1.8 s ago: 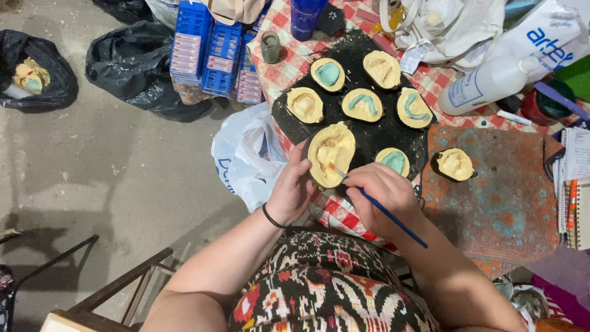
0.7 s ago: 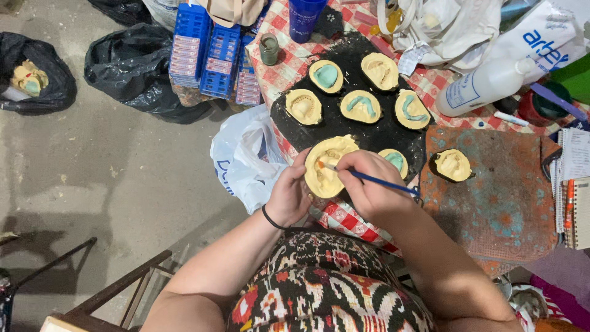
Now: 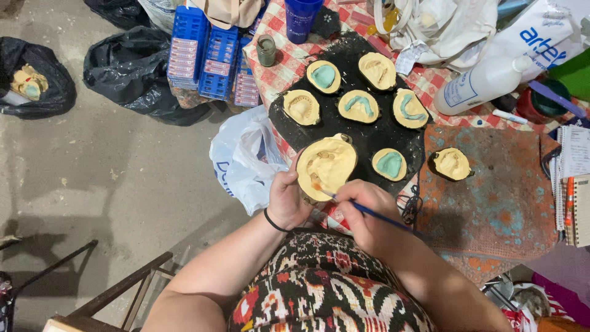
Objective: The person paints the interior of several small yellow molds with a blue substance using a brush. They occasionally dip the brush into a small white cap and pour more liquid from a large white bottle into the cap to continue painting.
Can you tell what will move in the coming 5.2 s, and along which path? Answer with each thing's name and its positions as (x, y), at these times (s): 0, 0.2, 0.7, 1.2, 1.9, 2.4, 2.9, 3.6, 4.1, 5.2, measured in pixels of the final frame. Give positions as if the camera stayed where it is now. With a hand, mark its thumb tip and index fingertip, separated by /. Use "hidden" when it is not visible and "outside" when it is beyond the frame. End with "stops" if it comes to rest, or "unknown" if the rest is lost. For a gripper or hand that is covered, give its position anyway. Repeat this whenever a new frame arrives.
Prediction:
yellow plaster dental mold: (326, 168) (327, 169) (328, 169) (333, 172) (327, 166) (324, 172) (327, 170) (322, 171) (299, 165) (316, 173)
blue-handled paintbrush: (369, 211) (371, 208) (366, 223) (358, 228) (379, 221) (373, 147) (394, 153) (397, 178) (373, 183) (398, 180)
left hand: (296, 174)/(308, 143) (297, 176)/(309, 144) (297, 178)/(310, 146) (307, 181)/(318, 147) (295, 167)/(310, 145) (294, 161)/(317, 149) (291, 161)/(311, 150) (295, 165)/(307, 149) (275, 163)/(286, 145) (290, 173)/(304, 145)
right hand: (343, 200)/(339, 196) (342, 198)/(336, 194) (341, 207)/(338, 207) (338, 211)/(337, 212) (345, 209)/(340, 215) (338, 150)/(334, 157) (366, 139)/(362, 145) (370, 163)/(368, 166) (359, 179)/(356, 178) (369, 168)/(361, 175)

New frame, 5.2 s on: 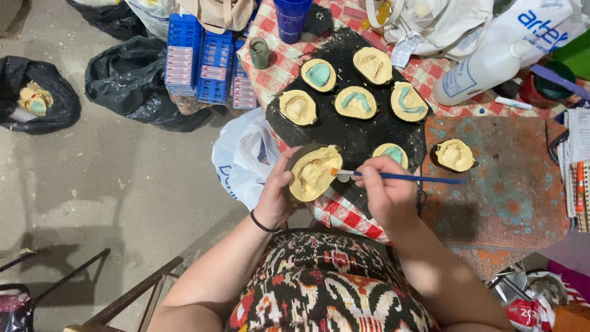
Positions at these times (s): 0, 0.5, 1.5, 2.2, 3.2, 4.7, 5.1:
blue-handled paintbrush: (396, 176) (397, 165) (393, 174) (376, 209) (370, 230) (367, 204) (371, 178)
left hand: (288, 175)/(302, 145) (294, 178)/(309, 150) (301, 168)/(312, 156) (303, 167)/(313, 158) (295, 166)/(309, 152) (298, 171)/(314, 154) (303, 168)/(316, 156)
right hand: (367, 165)/(359, 173) (364, 158)/(356, 168) (362, 169)/(358, 166) (354, 194)/(350, 189) (348, 214)/(342, 213) (338, 189)/(340, 198) (338, 172)/(338, 181)

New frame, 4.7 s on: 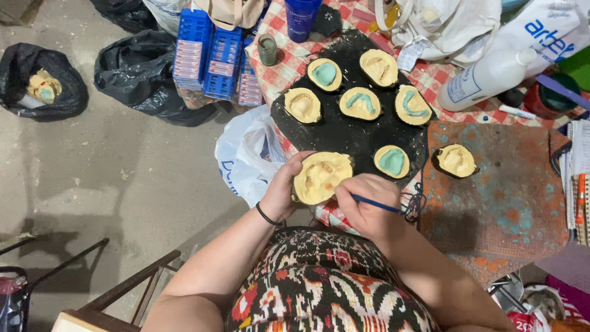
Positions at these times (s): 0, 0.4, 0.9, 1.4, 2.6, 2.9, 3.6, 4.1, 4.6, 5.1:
blue-handled paintbrush: (366, 200) (371, 175) (355, 166) (378, 144) (359, 182) (353, 211) (363, 186) (378, 175) (383, 210) (383, 196)
left hand: (300, 167)/(317, 152) (305, 165)/(318, 154) (305, 167)/(317, 161) (306, 169)/(320, 163) (301, 159)/(323, 161) (297, 156)/(318, 158) (298, 154)/(320, 157) (301, 155)/(322, 157) (293, 153)/(314, 153) (296, 157)/(321, 155)
right hand: (339, 184)/(340, 194) (339, 168)/(339, 177) (328, 161)/(325, 167) (351, 143)/(347, 155) (325, 171)/(328, 175) (322, 209)/(327, 215) (333, 190)/(336, 199) (350, 171)/(348, 176) (356, 198)/(352, 194) (353, 186)/(355, 185)

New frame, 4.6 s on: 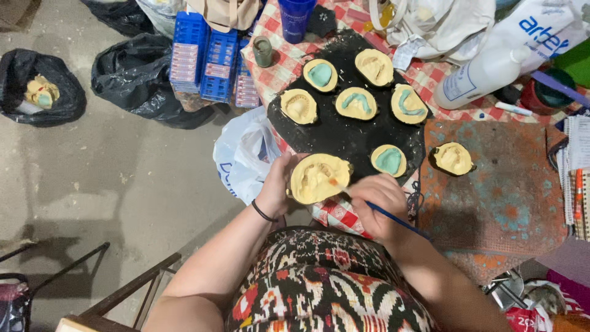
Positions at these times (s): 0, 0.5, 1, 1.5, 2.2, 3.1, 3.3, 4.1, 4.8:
yellow plaster dental mold: (319, 178) (321, 181) (321, 180) (319, 180) (304, 153) (340, 145) stops
blue-handled paintbrush: (380, 210) (379, 197) (373, 189) (378, 182) (429, 206) (414, 186) (395, 170) (358, 169) (405, 166)
small white cap: hidden hidden hidden hidden (344, 175) (344, 175) (344, 175) (338, 172) (338, 146)
left hand: (290, 155)/(312, 154) (293, 158)/(318, 156) (295, 156)/(315, 155) (298, 161)/(317, 159) (291, 133)/(296, 139) (344, 116)/(335, 124) (341, 125)/(332, 126) (332, 179)/(339, 163) (343, 158)/(339, 134)
right hand: (353, 199)/(349, 194) (350, 186)/(351, 185) (343, 178)/(345, 178) (357, 175)/(355, 169) (413, 187)/(412, 178) (404, 174)/(396, 164) (386, 164)/(376, 157) (337, 176)/(348, 172) (387, 162)/(377, 151)

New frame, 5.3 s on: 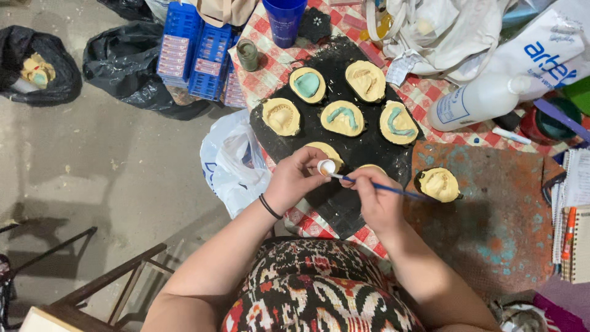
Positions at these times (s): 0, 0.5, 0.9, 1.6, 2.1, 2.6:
blue-handled paintbrush: (376, 185) (410, 141) (354, 108) (363, 109) (361, 104) (368, 98)
small white cap: (326, 167) (325, 162) (328, 176) (327, 184) stops
left hand: (330, 179)/(327, 158) (333, 171)/(322, 154) (335, 189)/(326, 169) (330, 196)/(324, 177) stops
right hand: (358, 175)/(349, 179) (386, 135)/(378, 135) (347, 110)/(349, 111) (349, 110)/(351, 116) (349, 104)/(352, 108) (352, 100)/(350, 106)

